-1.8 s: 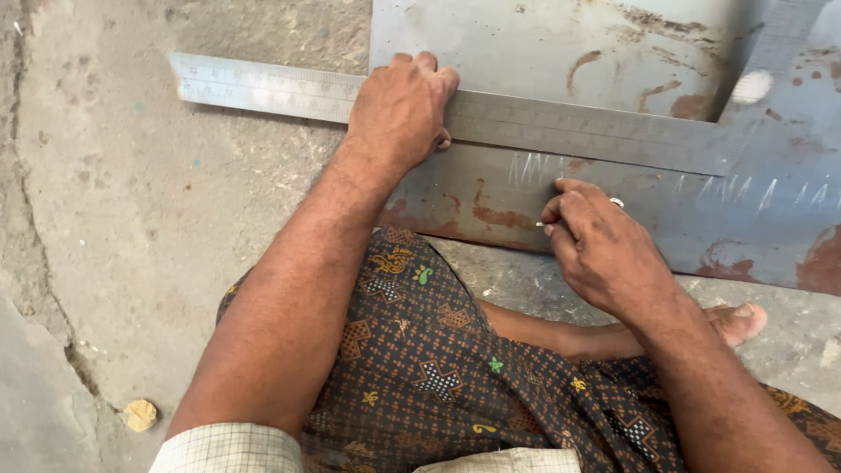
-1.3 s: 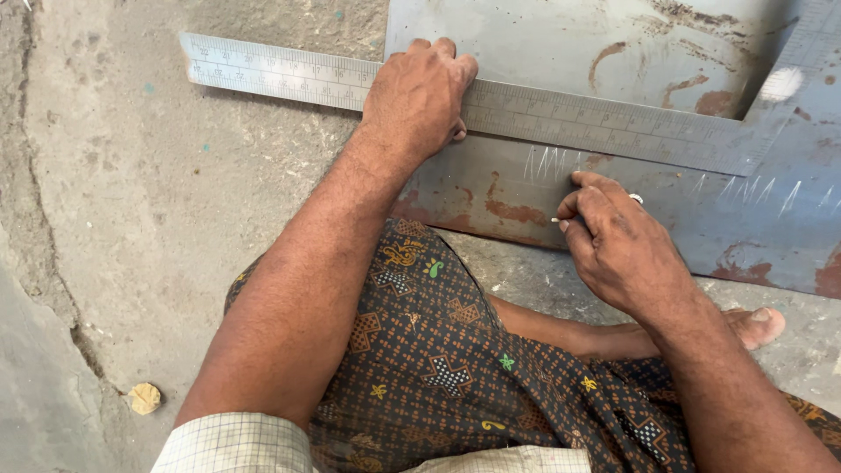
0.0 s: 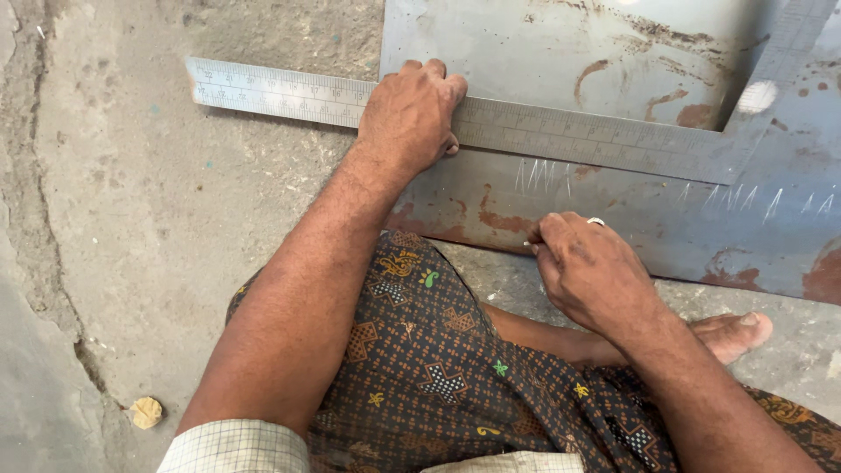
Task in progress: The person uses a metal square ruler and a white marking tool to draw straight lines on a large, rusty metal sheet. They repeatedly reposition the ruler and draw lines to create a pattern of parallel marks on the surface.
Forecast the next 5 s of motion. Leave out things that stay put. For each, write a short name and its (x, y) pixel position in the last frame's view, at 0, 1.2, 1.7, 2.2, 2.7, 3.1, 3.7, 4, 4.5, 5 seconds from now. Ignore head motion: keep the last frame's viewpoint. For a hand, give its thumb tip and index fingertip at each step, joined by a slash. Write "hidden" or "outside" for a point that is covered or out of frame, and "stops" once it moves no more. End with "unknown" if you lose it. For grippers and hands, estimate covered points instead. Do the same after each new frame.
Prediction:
metal L-shaped square ruler: (536, 129) (499, 121) (495, 130) (496, 131) (499, 132) stops
left hand: (453, 144)/(450, 98) (419, 142)/(420, 89) (409, 145)/(411, 93) (411, 149)/(411, 95) (413, 149)/(409, 97) (414, 143)/(407, 98) (413, 142)/(408, 98) (412, 144)/(405, 95) stops

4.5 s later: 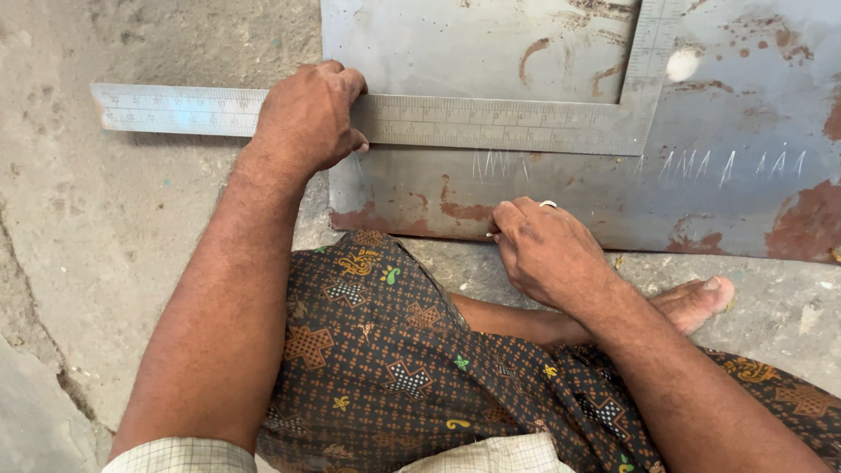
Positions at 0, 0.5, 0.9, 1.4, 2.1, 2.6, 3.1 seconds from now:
metal L-shaped square ruler: (449, 122) (451, 121) (443, 122) (442, 121) (426, 122) (444, 125) (467, 124)
left hand: (363, 148)/(350, 97) (364, 147)/(348, 96) (365, 146)/(346, 97) (364, 146)/(350, 95) (360, 149)/(350, 95) (375, 148)/(364, 104) (394, 152)/(383, 105)
right hand: (504, 238)/(507, 229) (504, 239)/(508, 231) (502, 238)/(506, 230) (503, 236)/(503, 225) (513, 230)/(511, 221) (743, 103)/(735, 85) (700, 109)/(699, 95)

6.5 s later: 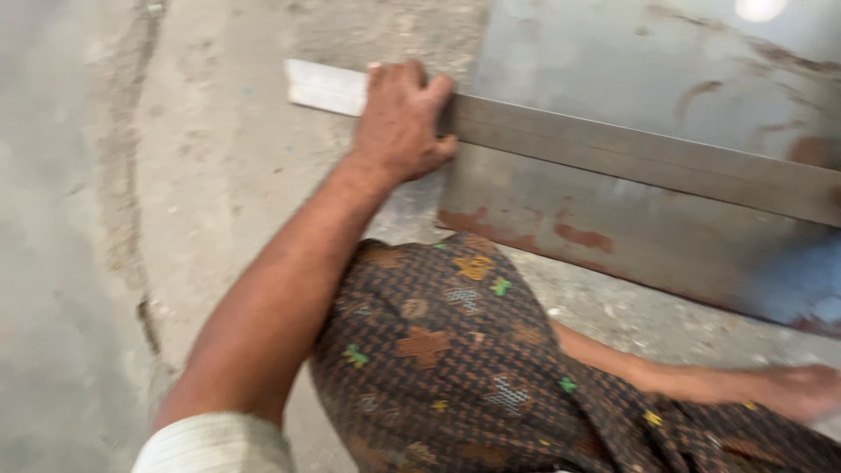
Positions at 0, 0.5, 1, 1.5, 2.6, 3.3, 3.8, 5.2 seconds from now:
metal L-shaped square ruler: (631, 152) (590, 137) (589, 137) (595, 136) (604, 139) (608, 141) (609, 141) (615, 139)
left hand: (447, 139)/(440, 90) (426, 131)/(421, 81) (427, 132)/(423, 81) stops

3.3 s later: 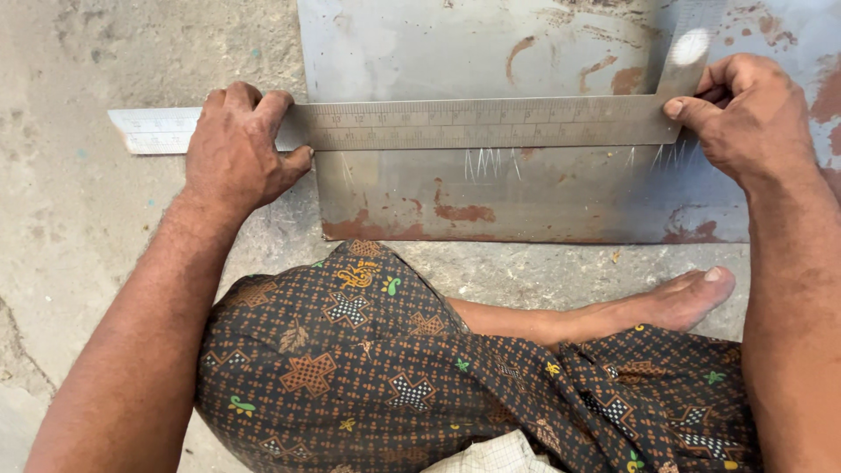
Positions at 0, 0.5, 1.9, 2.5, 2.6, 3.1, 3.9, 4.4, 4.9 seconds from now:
metal L-shaped square ruler: (476, 124) (477, 123) (483, 120) (454, 128) (452, 128) (445, 130) (440, 126) (447, 130) (326, 130)
small white chalk marking stick: hidden hidden hidden (492, 141) (484, 143) (483, 153) (506, 89) (683, 77) (525, 82)
left hand: (306, 152)/(284, 103) (308, 152)/(285, 100) (305, 152)/(285, 103) (298, 159)/(276, 112) (298, 159)/(276, 112) (298, 160)/(275, 111) (299, 157)/(275, 110) (296, 158)/(273, 112) (102, 155)/(62, 106)
right hand: (674, 109)/(702, 108) (675, 107)/(704, 104) (722, 72)/(738, 52) (505, 151)/(496, 135) (498, 152)/(490, 137) (496, 157)/(495, 151) (526, 104)/(531, 106) (695, 85)/(699, 79) (534, 90)/(534, 84)

